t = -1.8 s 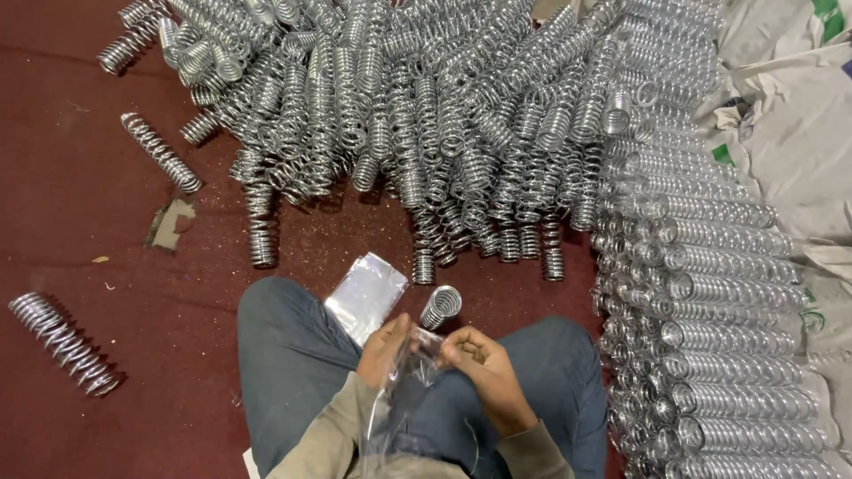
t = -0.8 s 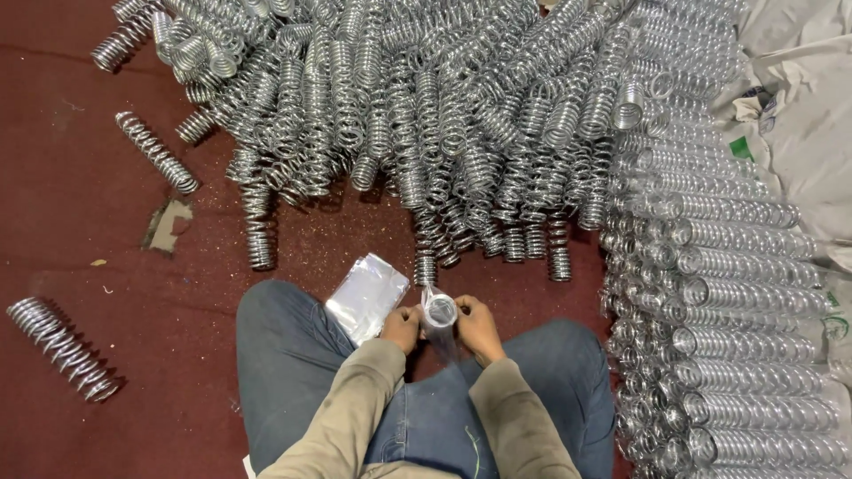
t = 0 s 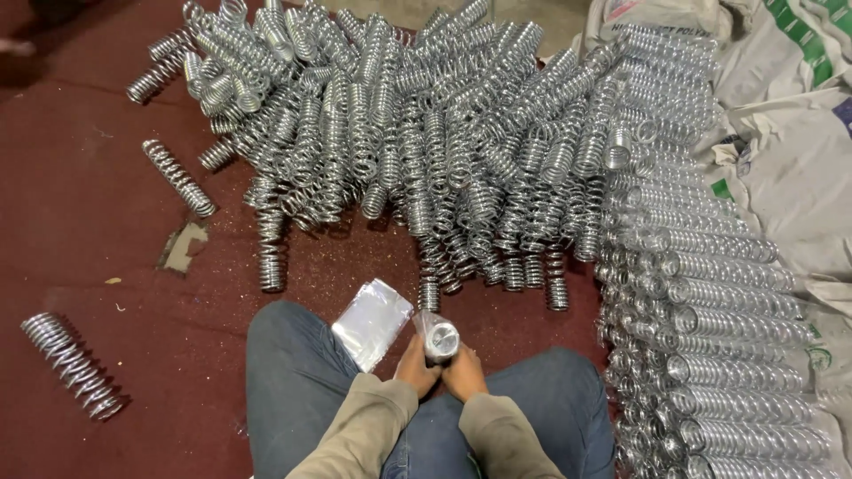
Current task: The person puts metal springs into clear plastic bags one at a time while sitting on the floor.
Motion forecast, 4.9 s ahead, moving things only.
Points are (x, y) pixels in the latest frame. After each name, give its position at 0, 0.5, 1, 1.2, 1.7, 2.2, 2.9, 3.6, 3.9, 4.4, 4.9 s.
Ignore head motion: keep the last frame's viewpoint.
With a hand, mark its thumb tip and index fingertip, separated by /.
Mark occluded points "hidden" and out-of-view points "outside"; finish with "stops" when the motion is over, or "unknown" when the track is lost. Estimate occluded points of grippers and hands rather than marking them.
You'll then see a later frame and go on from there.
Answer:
chrome coil spring: (439, 343) (419, 352) (464, 387) (457, 395) (661, 314) (759, 352) (749, 357) stops
clear plastic bag: (435, 339) (418, 350) (466, 390) (458, 396) (663, 309) (760, 351) (749, 357) stops
chrome coil spring: (414, 180) (414, 180) (414, 180) (414, 180) (414, 180) (414, 180) (415, 188) (442, 339) stops
clear plastic bag: hidden hidden hidden hidden hidden hidden hidden (373, 319) (377, 316) (449, 437) (438, 423)
left hand: (438, 365)/(432, 331) (436, 387)/(399, 340) (491, 374)/(482, 377) (499, 401)/(493, 391) (321, 354)/(301, 334) (419, 244)/(386, 214) (441, 222)/(429, 212) (343, 305)/(340, 298) (355, 290)/(362, 289) (454, 400)/(454, 381) (425, 343)/(430, 347)
right hand: (449, 366)/(444, 350) (432, 349)/(419, 340) (468, 380)/(478, 379) (479, 390)/(470, 369) (691, 384)/(697, 349) (702, 354)/(725, 340) (523, 331)/(557, 302) (419, 337)/(429, 328) (412, 344)/(454, 297) (460, 383)/(465, 383) (459, 353)/(458, 356)

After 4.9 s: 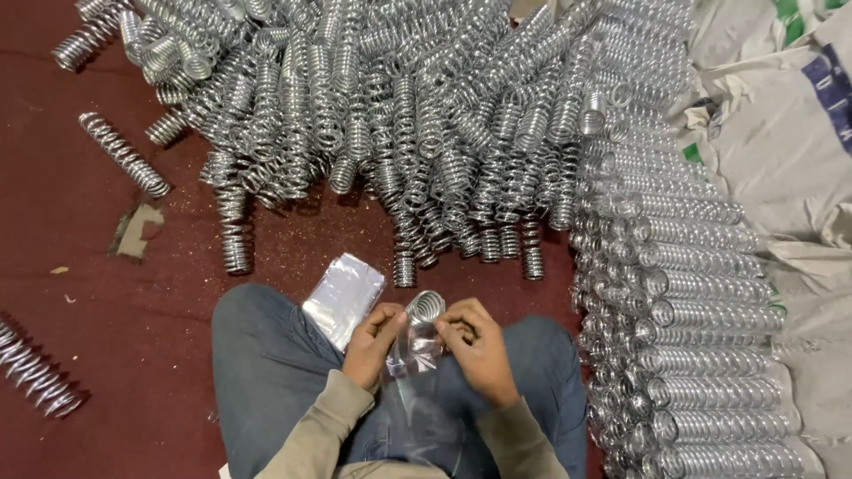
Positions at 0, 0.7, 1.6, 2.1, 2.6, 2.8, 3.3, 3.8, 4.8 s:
chrome coil spring: (423, 311) (422, 307) (378, 315) (422, 354) (420, 368) (466, 338) (722, 344) (718, 316) (718, 316)
clear plastic bag: (419, 392) (423, 311) (377, 311) (422, 353) (417, 367) (463, 338) (721, 344) (718, 316) (718, 316)
chrome coil spring: (531, 249) (531, 249) (531, 249) (531, 249) (531, 249) (531, 249) (531, 249) (529, 231) (557, 285)
left hand: (403, 315)/(409, 319) (398, 302)/(393, 316) (400, 343)/(364, 319) (422, 353)/(432, 349) (462, 384)/(449, 348) (423, 370)/(397, 324) (290, 307)/(274, 299) (312, 290)/(300, 274) (331, 286)/(319, 272)
right hand: (437, 323)/(437, 326) (416, 312)/(417, 307) (388, 360)/(383, 313) (404, 372)/(396, 372) (445, 364)/(430, 352) (512, 342)/(493, 328) (679, 345)/(694, 323) (495, 270)/(503, 235) (501, 283)/(517, 284)

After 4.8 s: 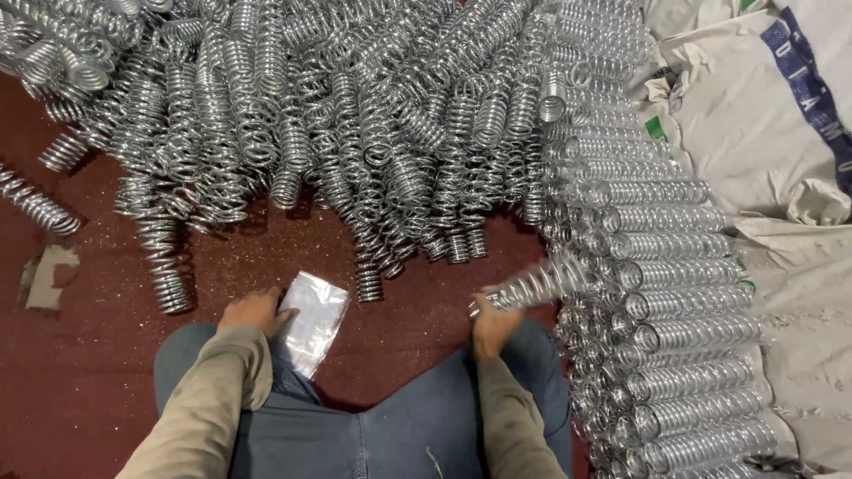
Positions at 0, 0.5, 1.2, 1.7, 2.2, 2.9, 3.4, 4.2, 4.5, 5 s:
chrome coil spring: (532, 286) (411, 337) (394, 345) (394, 345) (394, 345) (394, 345) (394, 345) (393, 329) (397, 329) (388, 332)
clear plastic bag: hidden (309, 318) (371, 423) (399, 477) (409, 361) (401, 350) (425, 444) (404, 350) (399, 337) (373, 334)
left hand: (292, 313)/(277, 297) (276, 303)/(271, 303) (353, 392)/(357, 380) (376, 405)/(406, 426) (380, 310)/(383, 316) (378, 345)/(360, 337) (335, 395)/(402, 424) (378, 309)/(382, 321) (378, 329)/(383, 335) (388, 338)/(370, 321)
right hand: (474, 290)/(491, 288) (383, 347)/(391, 322) (395, 375)/(389, 377) (414, 391)/(419, 404) (412, 310)/(408, 314) (410, 310)/(408, 312) (435, 366)/(429, 371) (410, 312)/(402, 316) (397, 320)/(399, 324) (412, 339)/(402, 312)

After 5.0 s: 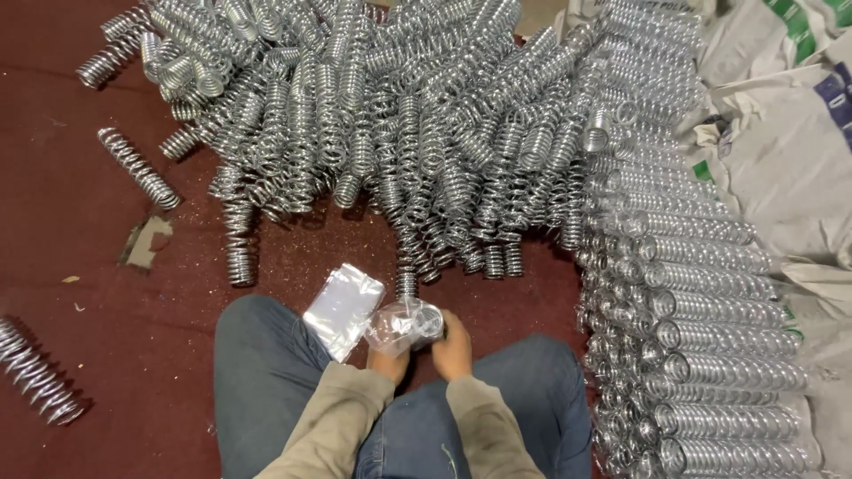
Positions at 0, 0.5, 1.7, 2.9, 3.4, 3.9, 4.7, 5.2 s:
chrome coil spring: (417, 326) (385, 329) (582, 217) hidden hidden hidden hidden hidden
clear plastic bag: (403, 327) (383, 322) (579, 216) hidden hidden hidden hidden hidden
chrome coil spring: (535, 200) (535, 200) hidden (530, 200) (420, 327) stops
clear plastic bag: hidden hidden hidden (350, 306) (313, 258) (354, 363) (402, 415) (413, 345)
left hand: (416, 332)/(402, 315) (408, 349)/(381, 328) (285, 333)/(261, 315) (331, 300)/(318, 291) (294, 279)/(282, 253) (323, 336)/(336, 322) (405, 331)/(409, 338) (397, 321)/(396, 333)
right hand: (438, 337)/(432, 312) (390, 393)/(401, 332) (597, 256)/(616, 227) (503, 235)/(530, 207) (407, 303)/(423, 320) (374, 301)/(374, 307) (438, 340)/(438, 341) (412, 321)/(411, 322)

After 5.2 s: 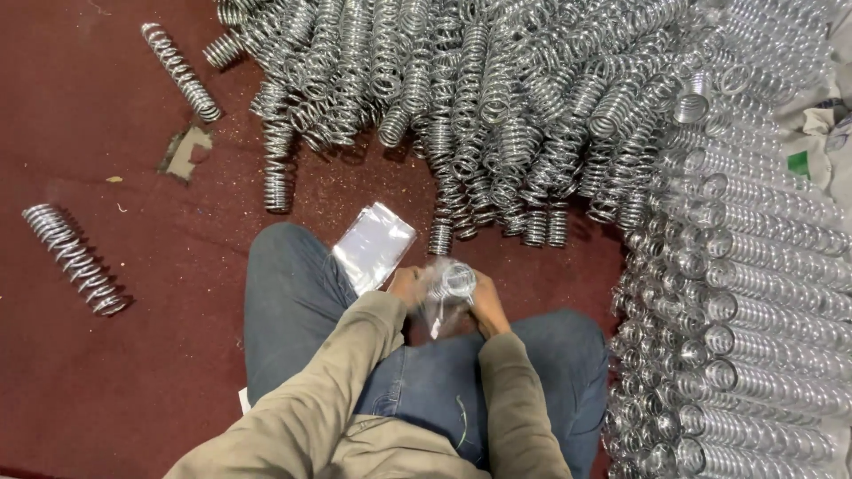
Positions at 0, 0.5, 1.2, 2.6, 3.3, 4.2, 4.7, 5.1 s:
chrome coil spring: (453, 285) (460, 284) (431, 296) (830, 321) (791, 428) stops
clear plastic bag: (443, 295) (460, 283) (431, 292) (833, 313) (791, 428) stops
chrome coil spring: (560, 153) (560, 153) (560, 153) (560, 153) (560, 153) (571, 141) (468, 277) (482, 287)
clear plastic bag: hidden hidden hidden hidden hidden (380, 247) (374, 241) (467, 316)
left hand: (430, 270)/(427, 281) (440, 306)/(441, 270) (444, 334)/(410, 282) (329, 272)/(310, 254) (332, 267)/(318, 253) (366, 236)/(348, 223) (348, 232)/(344, 207) (443, 280)/(460, 281)
right hand: (449, 272)/(446, 273) (470, 302)/(468, 286) (445, 291)/(438, 281) (781, 389)/(845, 374) (713, 412)/(759, 412) (528, 198)/(549, 183) (468, 250)/(475, 267) (482, 333)/(479, 277)

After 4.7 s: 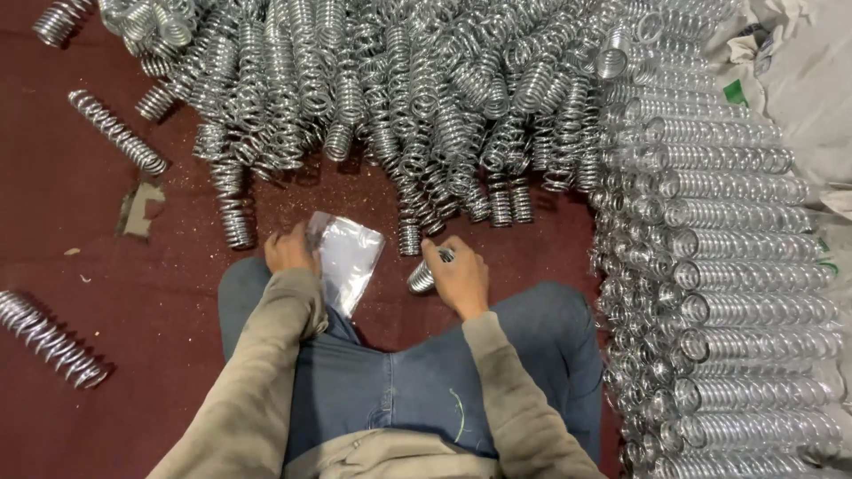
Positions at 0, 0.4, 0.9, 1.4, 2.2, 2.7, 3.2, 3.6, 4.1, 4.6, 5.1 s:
chrome coil spring: (430, 270) (430, 276) (430, 276) (430, 276) (430, 276) (424, 274) (422, 275) (423, 277) (389, 281) (419, 289) (404, 295)
clear plastic bag: (341, 255) (420, 307) (429, 385) (410, 367) (421, 353) (419, 299) (416, 278) (421, 275) (389, 280) (417, 289) (401, 295)
left hand: (313, 253)/(304, 229) (394, 278)/(408, 274) (430, 329)/(431, 330) (399, 292)/(407, 305) (412, 286)/(419, 301) (404, 252)/(408, 262) (401, 277)/(402, 283) (415, 305)/(414, 269) (411, 334)/(373, 290) (431, 309)/(413, 275) (454, 314)/(447, 309)
right hand: (422, 244)/(435, 259) (427, 320)/(422, 267) (447, 325)/(456, 326) (436, 310)/(435, 312) (455, 291)/(450, 295) (438, 254)/(437, 262) (430, 272)/(427, 281) (433, 294)/(426, 271) (400, 312)/(389, 285) (446, 285)/(435, 273) (444, 307)/(445, 253)

